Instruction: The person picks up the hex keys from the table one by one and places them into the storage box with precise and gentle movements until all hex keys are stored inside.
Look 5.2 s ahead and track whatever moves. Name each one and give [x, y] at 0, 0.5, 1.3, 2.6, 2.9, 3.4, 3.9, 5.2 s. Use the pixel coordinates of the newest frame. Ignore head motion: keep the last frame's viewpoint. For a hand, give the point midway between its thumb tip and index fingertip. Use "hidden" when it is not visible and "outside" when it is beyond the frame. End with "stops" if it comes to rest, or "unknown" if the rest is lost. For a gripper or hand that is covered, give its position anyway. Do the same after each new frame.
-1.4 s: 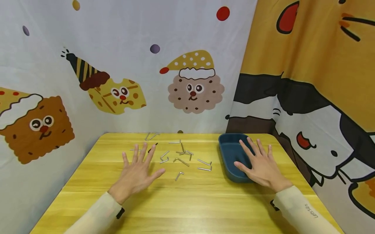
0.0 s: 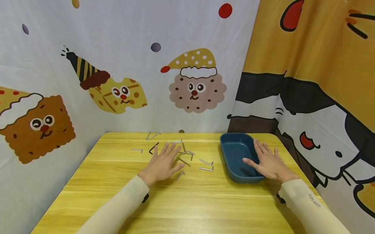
silver hex key: [184, 148] [184, 148] hidden hidden [190, 148] [204, 148] [216, 150] hidden
left hand: [183, 155] [187, 150] [188, 149] [187, 149] [194, 149] [208, 149] [221, 150] [242, 152]

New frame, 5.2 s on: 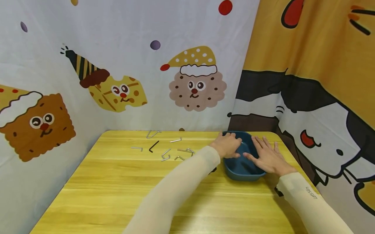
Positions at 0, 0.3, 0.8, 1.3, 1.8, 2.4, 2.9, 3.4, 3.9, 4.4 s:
left hand: [242, 150] [246, 153] [243, 152] [221, 149] [203, 151] [186, 158] [188, 159] stops

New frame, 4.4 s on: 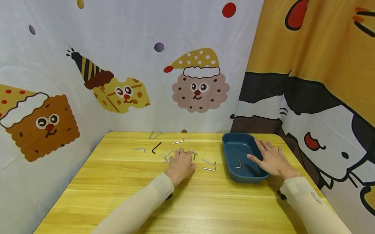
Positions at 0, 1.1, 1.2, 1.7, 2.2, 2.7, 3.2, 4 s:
silver hex key: hidden hidden hidden hidden hidden [204, 158] [215, 155] hidden
left hand: [192, 161] [190, 162] [190, 162] [191, 160] [199, 159] [206, 156] [218, 155] [234, 154]

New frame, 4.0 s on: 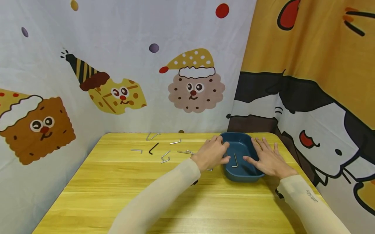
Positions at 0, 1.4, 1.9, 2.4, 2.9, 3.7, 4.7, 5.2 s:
left hand: [230, 153] [239, 153] [232, 151] [214, 149] [207, 158] [205, 170] [208, 175] [207, 176]

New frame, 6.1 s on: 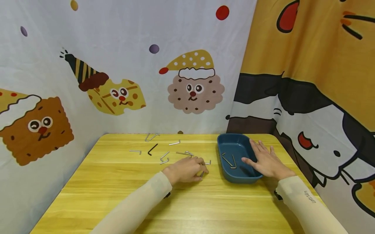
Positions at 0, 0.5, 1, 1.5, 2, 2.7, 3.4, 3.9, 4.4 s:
silver hex key: [203, 174] [202, 173] [202, 173] [205, 170] [208, 167] [216, 162] hidden hidden hidden
left hand: [206, 177] [206, 177] [205, 177] [207, 173] [212, 166] [219, 161] [234, 162] [241, 161] [247, 163]

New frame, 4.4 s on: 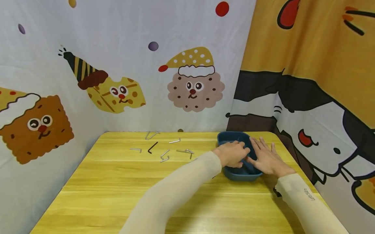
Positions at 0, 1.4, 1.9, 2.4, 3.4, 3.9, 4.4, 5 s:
left hand: [247, 161] [202, 145] [183, 145] [178, 147] [175, 147] stops

